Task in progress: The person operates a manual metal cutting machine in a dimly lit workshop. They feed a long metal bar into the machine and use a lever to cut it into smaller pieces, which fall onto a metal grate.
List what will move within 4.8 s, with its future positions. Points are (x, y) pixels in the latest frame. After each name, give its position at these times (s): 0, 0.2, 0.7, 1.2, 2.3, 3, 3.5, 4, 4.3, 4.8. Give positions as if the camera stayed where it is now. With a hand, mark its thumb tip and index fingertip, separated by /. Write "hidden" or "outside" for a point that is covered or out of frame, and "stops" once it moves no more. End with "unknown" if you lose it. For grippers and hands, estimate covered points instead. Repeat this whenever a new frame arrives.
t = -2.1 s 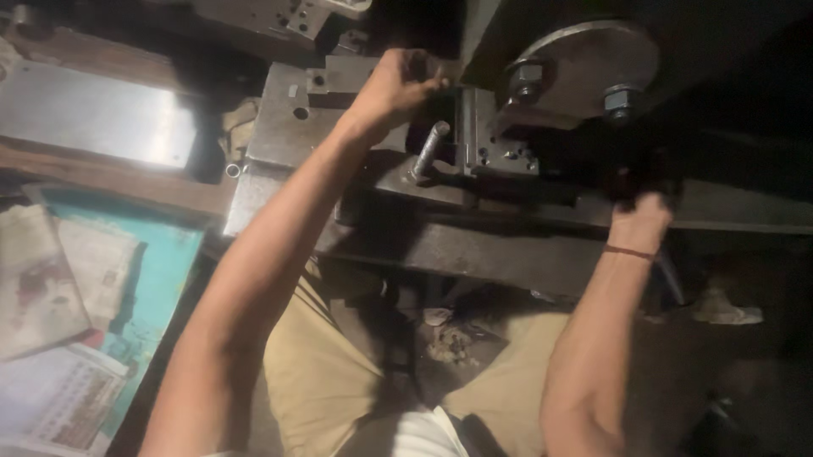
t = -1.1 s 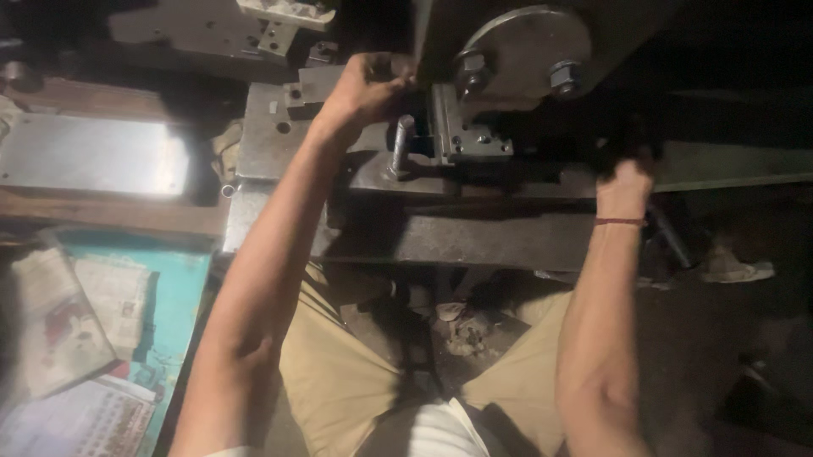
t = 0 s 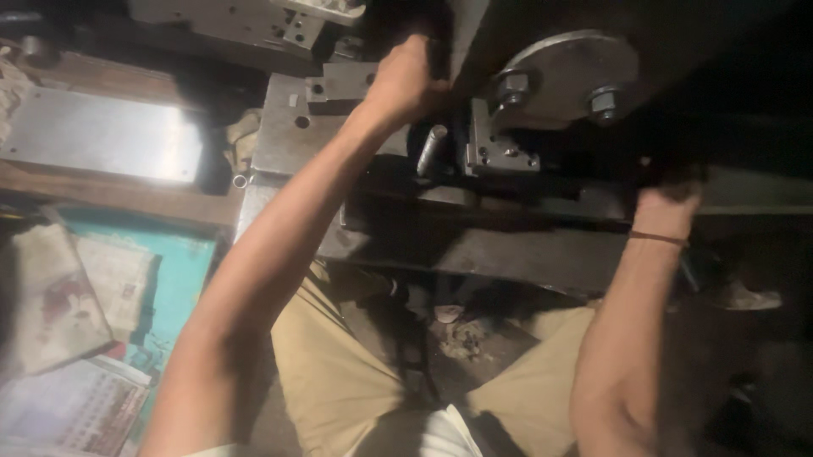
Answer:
left hand: (444, 78)/(428, 46) (450, 83)/(431, 50) (452, 84)/(437, 47) (450, 87)/(435, 48) (436, 81)/(427, 26) (450, 85)/(435, 46) (440, 79)/(424, 55) (443, 93)/(440, 67) (445, 90)/(443, 56) (437, 88)/(440, 64)
right hand: (700, 143)/(687, 115) (687, 138)/(677, 123) (669, 133)/(662, 117) (663, 148)/(655, 131) (684, 151)/(673, 125) (692, 142)/(678, 121) (658, 132)/(653, 119) (658, 138)/(654, 126) (661, 143)/(657, 131) (659, 144)/(654, 133)

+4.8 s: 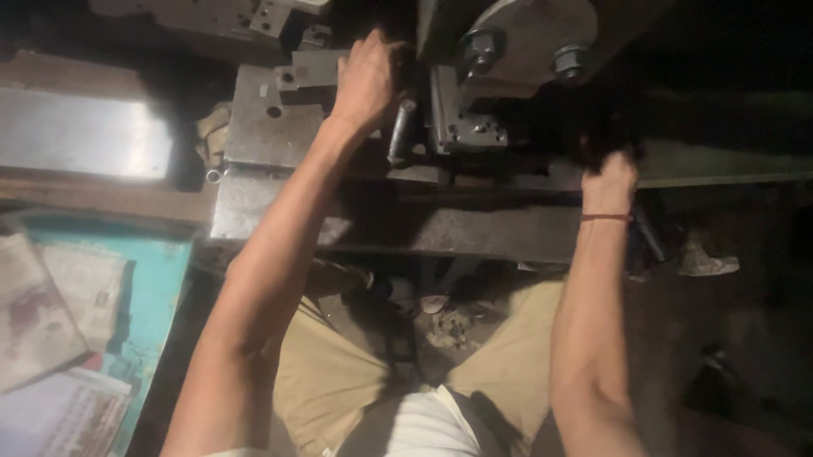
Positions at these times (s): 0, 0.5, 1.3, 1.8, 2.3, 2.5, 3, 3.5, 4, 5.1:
left hand: (406, 77)/(406, 53) (390, 71)/(393, 43) (408, 78)/(402, 53) (398, 75)/(399, 55) (391, 55)/(397, 43) (392, 54)/(397, 42) (392, 71)/(407, 33) (393, 68)/(407, 31) (396, 59)/(407, 31) (404, 63)/(410, 32)
right hand: (623, 123)/(618, 113) (619, 121)/(611, 110) (615, 120)/(610, 110) (628, 126)/(620, 109) (652, 134)/(640, 107) (652, 128)/(637, 102) (631, 116)/(622, 101) (627, 115)/(622, 100) (623, 116)/(621, 102) (645, 124)/(637, 99)

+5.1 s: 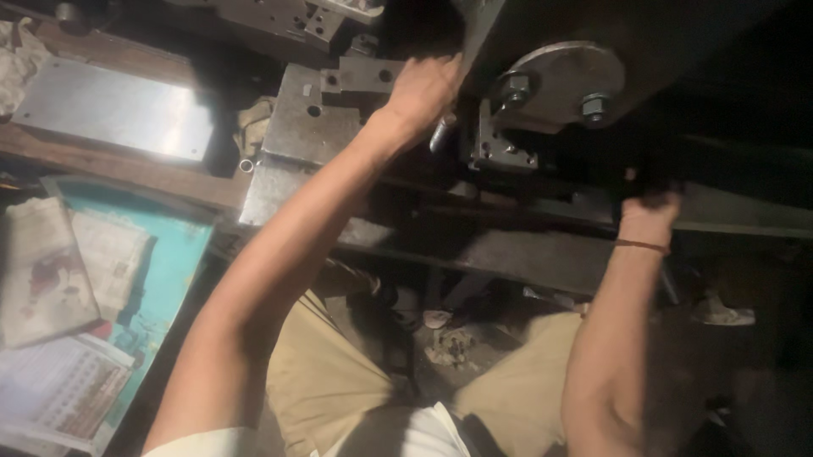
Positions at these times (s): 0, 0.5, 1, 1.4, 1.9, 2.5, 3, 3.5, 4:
right hand: (676, 170)/(670, 144) (660, 155)/(659, 139) (663, 159)/(661, 146) (653, 158)/(648, 144) (661, 162)/(657, 144) (669, 169)/(662, 143) (695, 166)/(683, 139) (678, 157)/(659, 139) (654, 153)/(652, 141)

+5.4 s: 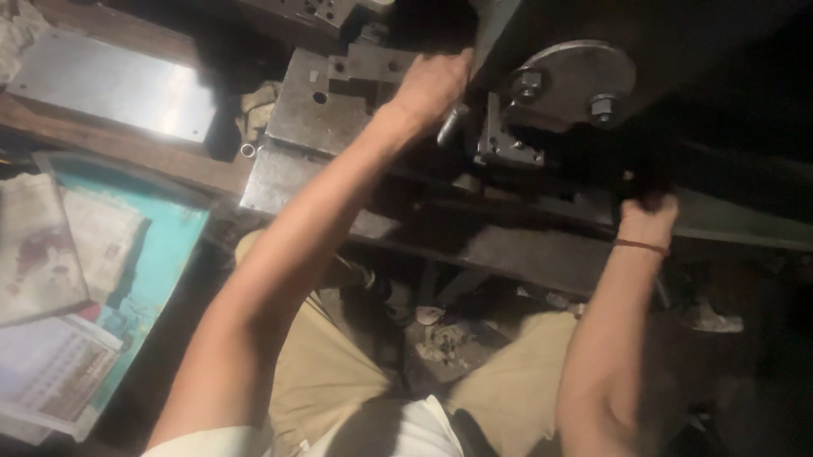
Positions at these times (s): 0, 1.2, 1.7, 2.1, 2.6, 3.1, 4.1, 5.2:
left hand: (459, 73)/(470, 48) (441, 83)/(458, 49) unknown
right hand: (672, 174)/(664, 146) (664, 157)/(656, 139) (669, 166)/(656, 147) (670, 164)/(657, 143) (667, 166)/(662, 143) (678, 164)/(667, 143) (649, 158)/(646, 145) (646, 159)/(649, 145)

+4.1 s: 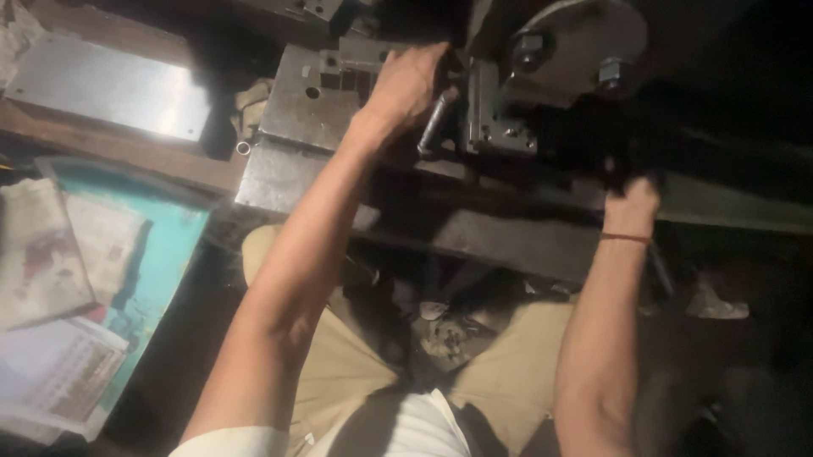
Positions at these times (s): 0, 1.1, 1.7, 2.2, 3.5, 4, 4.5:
right hand: (644, 149)/(641, 135) (642, 150)/(644, 135) (644, 151)/(643, 137) (661, 160)/(653, 137) (647, 147)/(644, 132) (641, 147)/(639, 135) (657, 154)/(649, 135)

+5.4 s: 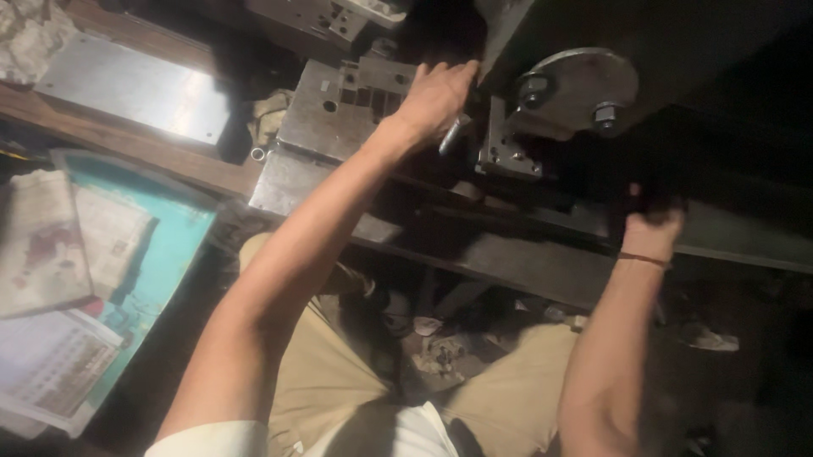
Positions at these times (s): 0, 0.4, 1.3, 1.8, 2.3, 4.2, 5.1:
long flat metal strip: (699, 228) (686, 229) (682, 228) (682, 228) (694, 230) (699, 221) (692, 225)
left hand: (459, 106)/(471, 60) (449, 97)/(467, 67) (454, 104)/(460, 65) (442, 94)/(462, 61) (460, 95)/(469, 58) (477, 109)/(471, 60) (466, 103)/(473, 70)
right hand: (682, 190)/(674, 167) (650, 174)/(655, 166) (649, 174)/(646, 163) (662, 186)/(660, 170) (671, 188)/(664, 173) (688, 178)/(670, 157) (671, 185)/(663, 162)

